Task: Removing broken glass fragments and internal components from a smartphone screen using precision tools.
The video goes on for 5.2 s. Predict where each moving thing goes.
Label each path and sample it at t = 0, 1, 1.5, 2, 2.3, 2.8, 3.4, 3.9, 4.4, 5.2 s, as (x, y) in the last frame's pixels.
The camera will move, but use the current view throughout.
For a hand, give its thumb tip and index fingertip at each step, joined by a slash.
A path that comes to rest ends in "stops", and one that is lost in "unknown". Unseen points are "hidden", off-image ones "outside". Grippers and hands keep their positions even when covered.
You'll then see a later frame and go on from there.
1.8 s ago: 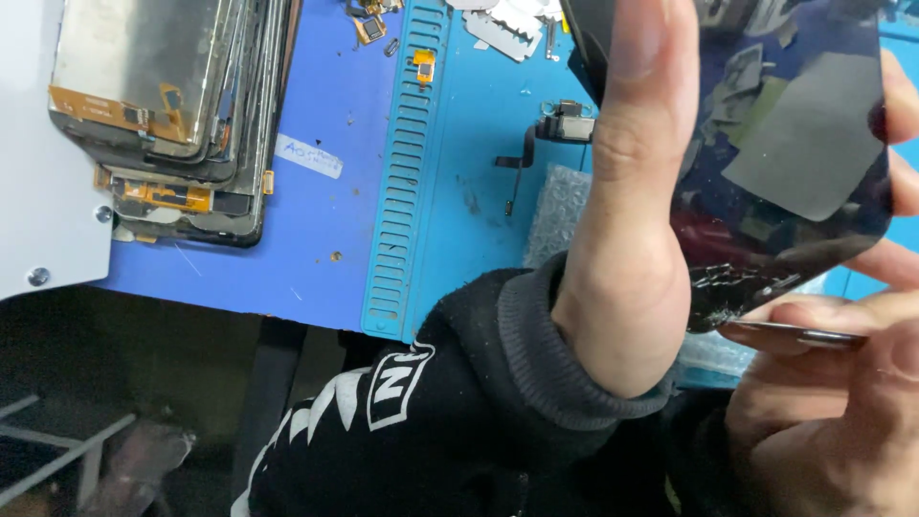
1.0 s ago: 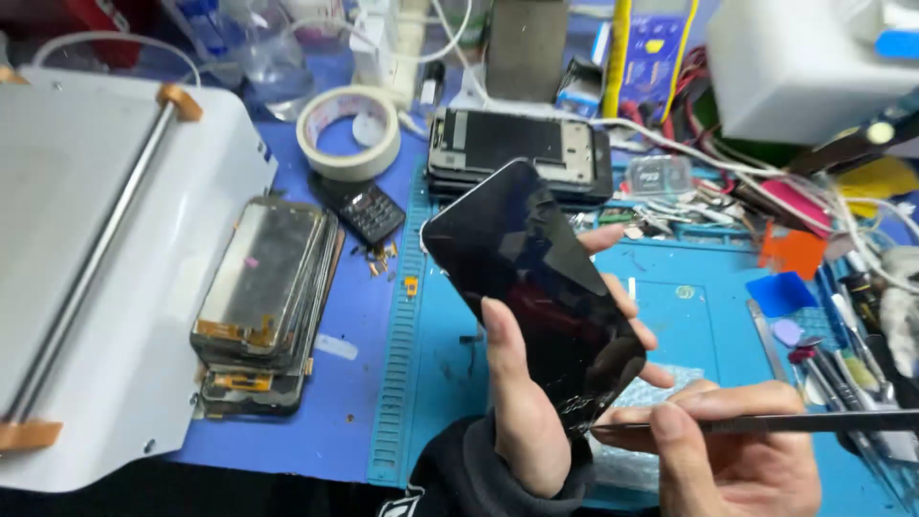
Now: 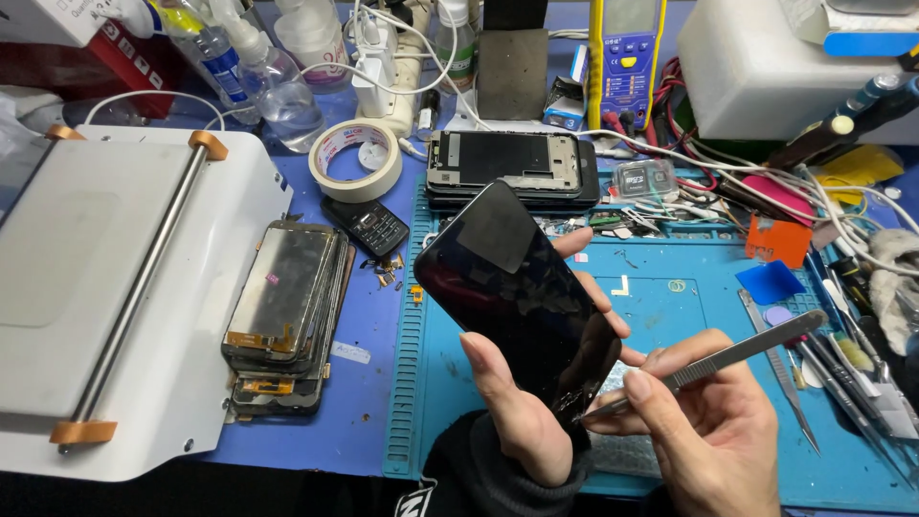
cracked black smartphone screen: (520, 299) (524, 298) (519, 301) (519, 321) (517, 328) (522, 332) (525, 331) (529, 324) (566, 317) (531, 324)
metal scalpel: (699, 371) (683, 366) (692, 370) (675, 395) (679, 408) (678, 405) (640, 426) (634, 426) (675, 398) (654, 432)
left hand: (447, 338)/(574, 237) (454, 330)/(571, 239) (448, 311)/(570, 244) (440, 325)/(557, 300) (437, 341)/(552, 315) (442, 337)/(558, 348) (437, 343)/(559, 351) (452, 335)/(558, 334) (456, 350)/(514, 346) (467, 354)/(556, 338)
right hand: (641, 376)/(654, 370) (635, 372)/(639, 364) (637, 377)/(640, 368) (640, 381)/(655, 386) (649, 400)/(654, 400) (652, 403)/(656, 402) (658, 418)/(646, 438) (653, 415)/(642, 432) (649, 406)/(655, 403) (674, 420)/(661, 444)

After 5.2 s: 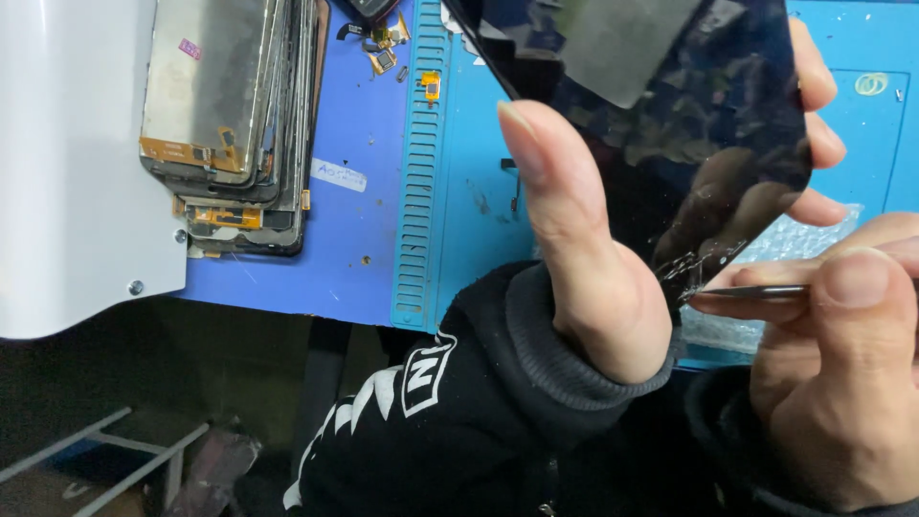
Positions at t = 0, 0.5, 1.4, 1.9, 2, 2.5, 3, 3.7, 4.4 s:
cracked black smartphone screen: (653, 83) (649, 88) (630, 78) (623, 73) (617, 67) (611, 73) (662, 13) (683, 3) (698, 8)
metal scalpel: (804, 292) (877, 250) outside outside outside (907, 281) outside outside outside
left hand: (513, 137)/(691, 117) (530, 173)/(581, 190) (461, 150)/(513, 129) (452, 161)/(508, 121) (464, 174)/(544, 113) (485, 199)/(558, 109) (454, 114)/(762, 79) outside (467, 2)/outside
right hand: (863, 285)/(807, 308) (825, 250)/(826, 256) (848, 252)/(846, 249) (859, 262)/(827, 263) (860, 259)/(826, 265) (843, 266)/(843, 268) (835, 225)/(861, 235) outside (832, 302)/(850, 238)

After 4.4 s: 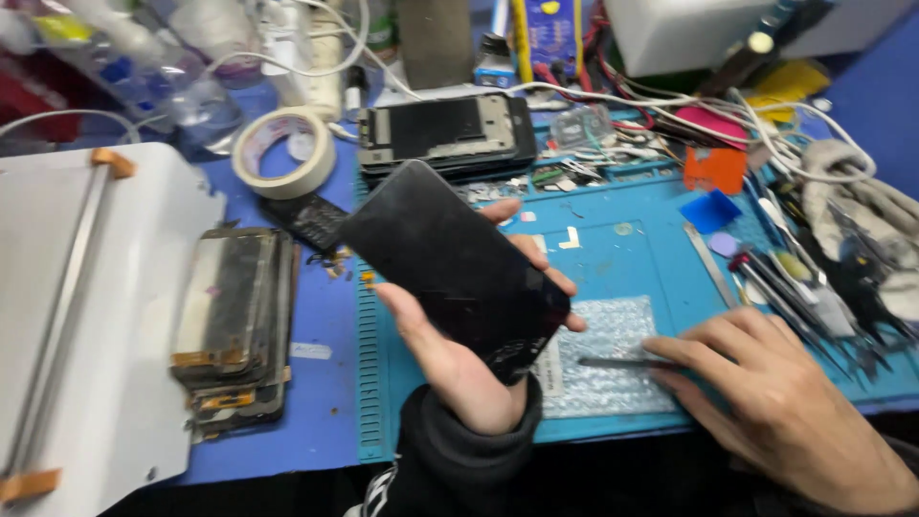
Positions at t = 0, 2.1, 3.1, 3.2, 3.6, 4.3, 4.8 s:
metal scalpel: (661, 365) (689, 352) stops
small toothbrush head with yellow-green bristles: (797, 270) (859, 256) (586, 382) (588, 376) (546, 356) (581, 326) (577, 312)
left hand: (362, 287)/(507, 208) (371, 268)/(508, 199) (369, 281)/(487, 229) (369, 283)/(488, 233) (377, 299)/(487, 239) (372, 293)/(482, 214) (379, 293)/(492, 243)
right hand: (670, 391)/(649, 345) (826, 282)/(841, 273) (618, 388)/(615, 370) (615, 379)/(609, 362) (576, 352)/(565, 344) (607, 334)/(594, 325) (601, 306)/(595, 297)

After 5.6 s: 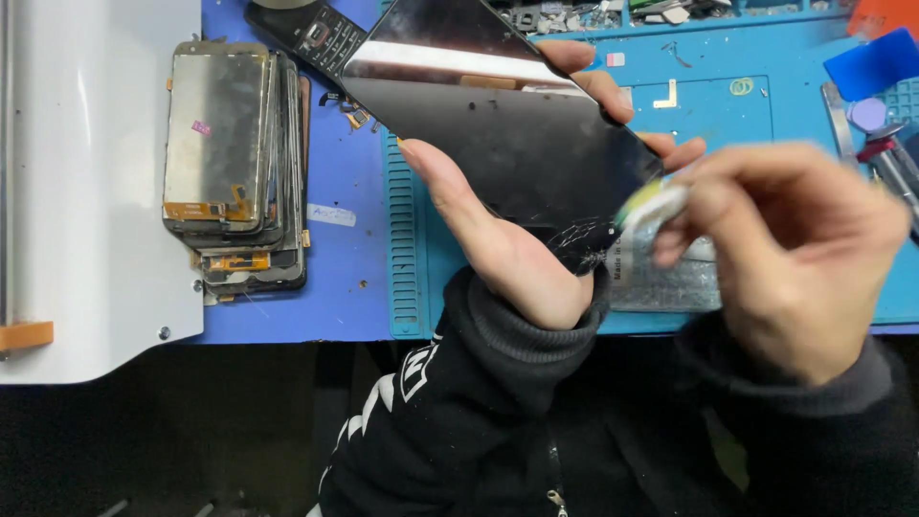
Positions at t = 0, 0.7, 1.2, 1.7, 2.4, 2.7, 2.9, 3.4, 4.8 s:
cracked black smartphone screen: (505, 115) (491, 131) (508, 116) (581, 194) (789, 415) (647, 427) (580, 390) (493, 400) (462, 335)
small toothbrush head with yellow-green bristles: (650, 205) (749, 181) outside (891, 194) stops
thin razor blade: hidden hidden hidden hidden (443, 114) (443, 114) (443, 114) (443, 114) (402, 92)
left hand: (396, 163)/(572, 103) (382, 161)/(561, 93) (539, 134)/(577, 79) (783, 282)/(650, 99) (721, 273)/(767, 268) (549, 311)/(725, 373) (492, 267)/(662, 317) (394, 301)/(550, 316) (380, 272)/(524, 281)
right hand: (682, 200)/(675, 192) (813, 194)/(801, 187) outside (726, 302)/(703, 242) (832, 327)/(782, 304) (770, 319)/(740, 277) (881, 450)/(823, 407) (666, 354)/(641, 359) (406, 93)/(414, 66)

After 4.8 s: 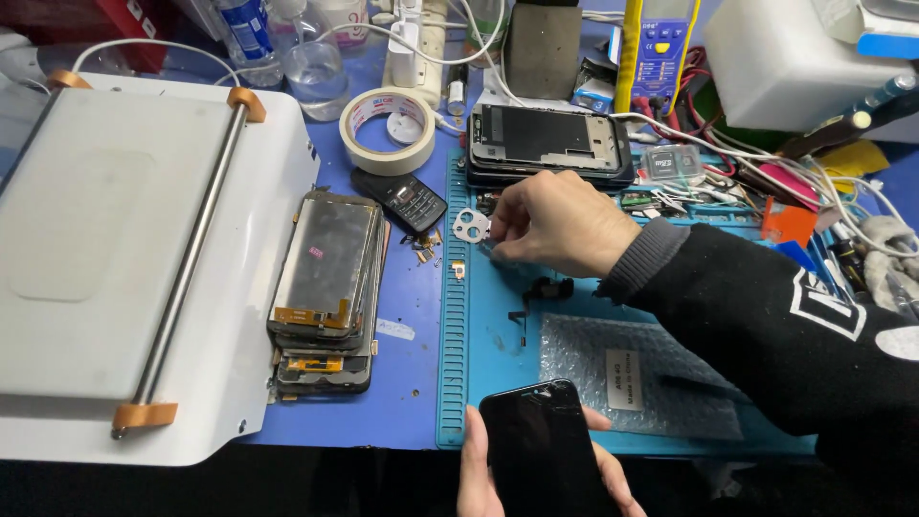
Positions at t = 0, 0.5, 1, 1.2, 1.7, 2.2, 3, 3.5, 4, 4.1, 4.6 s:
cracked black smartphone screen: (546, 467) (551, 467) (655, 463) (680, 475) (668, 438) (636, 451) outside outside outside outside (657, 513)
thin razor blade: (490, 250) (660, 304) (756, 434) (765, 440) (783, 399) (764, 386) (759, 433) (746, 451) (742, 458) (746, 457) (733, 471)
left hand: (466, 399)/(601, 417) (462, 395)/(604, 409) (575, 350)/(705, 379) (602, 356)/(737, 401) (597, 347)/(721, 390) (571, 361)/(696, 377) (565, 419)/(662, 424) (586, 417)/(684, 440) (576, 420)/(686, 453) (573, 429)/(682, 462) (586, 421)/(688, 450)
right hand: (500, 252)/(505, 233) (685, 315)/(683, 289) (783, 433)/(767, 397) (795, 440)/(775, 397) (799, 410)/(779, 373) (782, 399)/(773, 371) (770, 442)/(786, 440) (756, 452)/(748, 435) (748, 444)/(732, 443) (746, 445)/(732, 441) (743, 464)/(725, 455)

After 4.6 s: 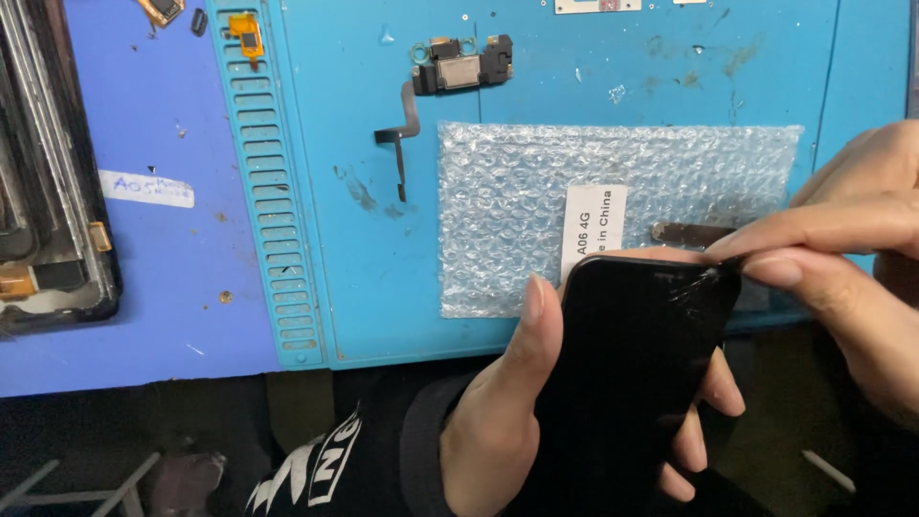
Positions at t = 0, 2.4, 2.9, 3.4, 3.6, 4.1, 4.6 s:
cracked black smartphone screen: (625, 402) hidden hidden (609, 259) (614, 263) (613, 335) (612, 393)
thin razor blade: (729, 263) (641, 135) (579, 152) (658, 170) (667, 168) (704, 182) (632, 213)
right hand: (759, 264)/(732, 251) (666, 153)/(680, 113) (611, 179)/(613, 118) (696, 200)/(699, 146) (717, 204)/(714, 146) (736, 209)/(729, 161) (661, 215)/(645, 190)

